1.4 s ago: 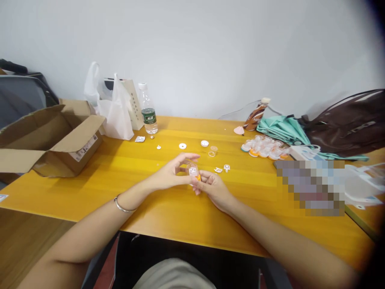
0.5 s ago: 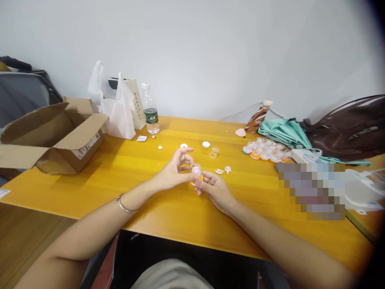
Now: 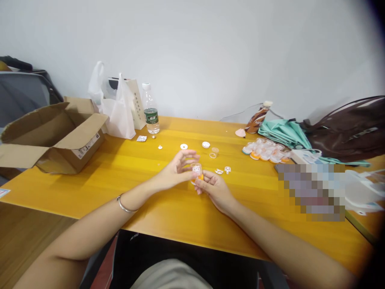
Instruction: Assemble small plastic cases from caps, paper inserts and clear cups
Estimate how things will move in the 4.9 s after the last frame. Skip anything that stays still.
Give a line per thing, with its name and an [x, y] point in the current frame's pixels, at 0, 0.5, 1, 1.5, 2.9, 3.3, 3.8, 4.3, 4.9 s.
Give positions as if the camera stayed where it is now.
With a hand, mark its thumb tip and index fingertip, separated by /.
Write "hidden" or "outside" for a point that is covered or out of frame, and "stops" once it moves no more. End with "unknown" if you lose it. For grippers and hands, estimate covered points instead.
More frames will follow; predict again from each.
orange and clear plastic case: [197, 173] [197, 174] [197, 173] [197, 174] [196, 180] [197, 172] [201, 178] [199, 170] [242, 151]
left hand: [195, 173]/[196, 155] [197, 173]/[201, 167] [194, 170]/[199, 163] [195, 170]/[201, 161] [194, 185]/[206, 178] [198, 178]/[201, 174] [200, 183]/[206, 182] [197, 178]/[204, 164] [194, 174]/[199, 159]
right hand: [194, 181]/[194, 179] [195, 181]/[194, 179] [195, 182]/[193, 179] [195, 181]/[194, 178] [200, 190]/[193, 190] [199, 183]/[194, 184] [207, 184]/[198, 189] [198, 175]/[196, 166] [234, 149]/[236, 150]

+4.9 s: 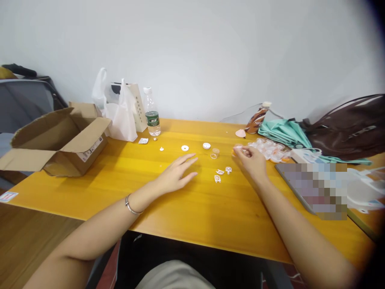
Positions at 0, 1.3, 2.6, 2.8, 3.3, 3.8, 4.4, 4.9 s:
orange and clear plastic case: [242, 151] [251, 148] stops
white disc with center hole: [185, 148] [185, 148] [185, 147] [187, 148] [190, 175] [191, 179] stops
left hand: [195, 175]/[200, 160] [174, 153]/[176, 150] [187, 152]/[186, 148] [190, 149]/[189, 149] [192, 182]/[194, 173] [188, 176]/[190, 168] [161, 166]/[161, 167] [188, 172]/[189, 173]
right hand: [235, 149]/[237, 151] [242, 152]/[242, 150] [242, 151]/[242, 149] [242, 151]/[242, 149] [242, 151]/[242, 149] [241, 151]/[241, 150] [234, 152]/[230, 148] [193, 184]/[192, 174]

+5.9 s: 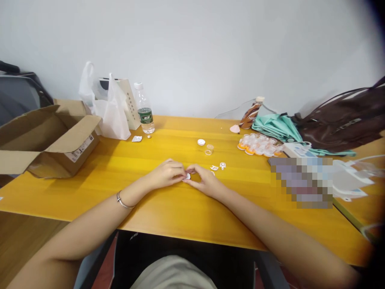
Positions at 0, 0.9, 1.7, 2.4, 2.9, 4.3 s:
left hand: [186, 178]/[187, 178] [182, 179]/[187, 177] [182, 178]/[185, 181] [173, 166]/[171, 164] [174, 167]/[174, 168] [175, 164]/[175, 161]
right hand: [186, 181]/[186, 173] [188, 180]/[185, 176] [187, 181]/[183, 181] [188, 179]/[187, 177] [188, 179]/[187, 173] [187, 185]/[186, 170]

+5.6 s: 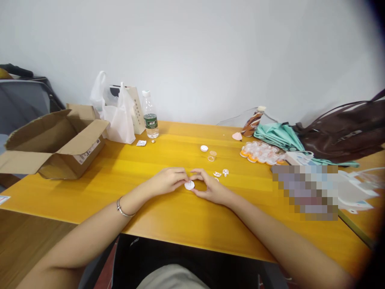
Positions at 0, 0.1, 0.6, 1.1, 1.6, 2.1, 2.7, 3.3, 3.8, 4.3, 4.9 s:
left hand: [185, 181]/[188, 183] [187, 184]/[189, 186] [185, 187]/[189, 189] [184, 188]/[189, 188] [184, 190]/[185, 192] [183, 189]/[184, 192] [185, 180]/[189, 179] [189, 180]/[190, 178] [187, 185]/[184, 185] [186, 184]/[183, 185] [184, 186]/[183, 183]
right hand: [194, 190]/[191, 174] [194, 190]/[191, 174] [194, 190]/[190, 174] [193, 191]/[190, 174] [192, 190]/[190, 174] [189, 187]/[189, 180] [192, 184]/[189, 176] [190, 183]/[193, 175] [188, 185]/[194, 177] stops

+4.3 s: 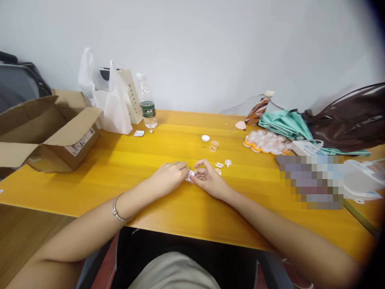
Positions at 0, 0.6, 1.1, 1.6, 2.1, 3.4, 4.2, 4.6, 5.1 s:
white disc with center hole: [190, 175] [190, 176] [190, 175] [190, 174] [188, 175] [187, 172] [190, 169] [191, 169] [192, 166]
white round cap: [206, 138] [206, 138] [206, 138] [206, 138] [206, 138] [206, 138] [193, 142] [187, 144] [186, 160]
left hand: [187, 175]/[183, 176] [185, 177]/[183, 174] [187, 176]/[185, 174] [185, 175]/[186, 174] [185, 170]/[186, 172] [189, 169]/[185, 163] [208, 140]/[211, 134] [186, 142]/[190, 140] [184, 163]/[188, 156]

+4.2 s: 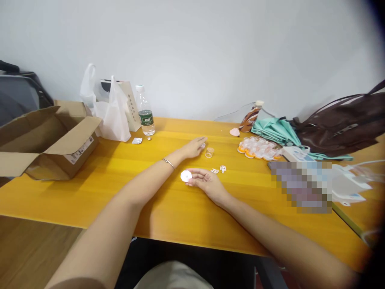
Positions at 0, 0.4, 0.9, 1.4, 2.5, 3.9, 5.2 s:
white disc with center hole: [186, 176] [187, 175] [189, 173] [189, 175] [188, 178] [182, 183] [185, 188]
white round cap: [189, 149] [183, 151] [182, 167] [184, 171] [187, 175] [182, 181] [185, 187]
printed paper insert: [213, 178] [213, 178] [213, 178] [213, 178] [213, 178] [213, 178] [193, 182]
left hand: [203, 147]/[207, 141] [183, 149]/[187, 147] [180, 170]/[184, 162] [183, 174]/[187, 167] [186, 180]/[192, 173] [181, 187]/[189, 181] [188, 181]/[196, 179]
right hand: [189, 181]/[187, 171] [189, 180]/[188, 171] [190, 178]/[190, 169] [189, 179]/[189, 170] [188, 182]/[189, 173] [204, 162]/[207, 163] [194, 178]/[196, 177]

